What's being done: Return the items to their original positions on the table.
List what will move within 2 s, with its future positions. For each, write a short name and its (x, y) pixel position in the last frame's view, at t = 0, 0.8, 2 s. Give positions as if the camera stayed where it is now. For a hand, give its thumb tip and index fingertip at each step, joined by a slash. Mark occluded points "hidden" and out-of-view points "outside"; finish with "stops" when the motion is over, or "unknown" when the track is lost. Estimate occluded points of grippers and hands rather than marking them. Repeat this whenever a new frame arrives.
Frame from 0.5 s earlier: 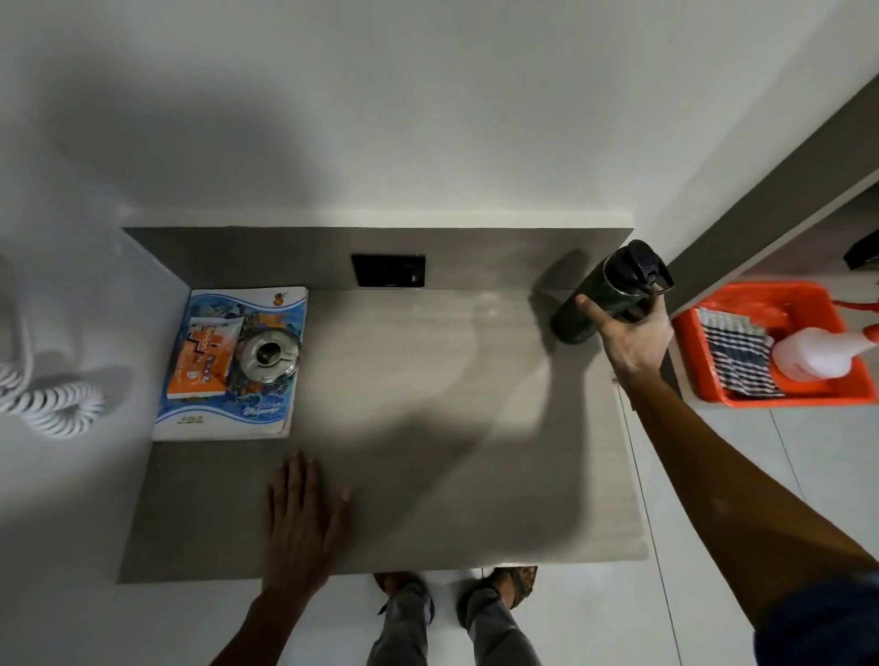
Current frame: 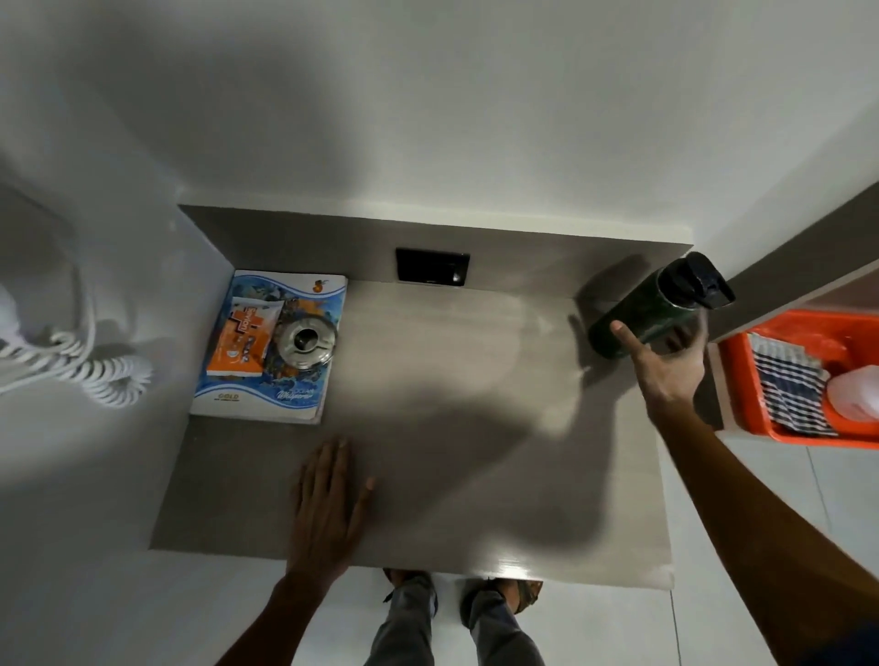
orange and white packet: (244, 338) (249, 323) (400, 318)
round metal ashtray: (305, 341) (298, 344) (484, 326)
left hand: (370, 483)/(344, 445) (261, 340)/(246, 320) (422, 330)/(381, 301)
right hand: (615, 327)/(692, 317) (289, 375)/(300, 310) (460, 345)/(506, 288)

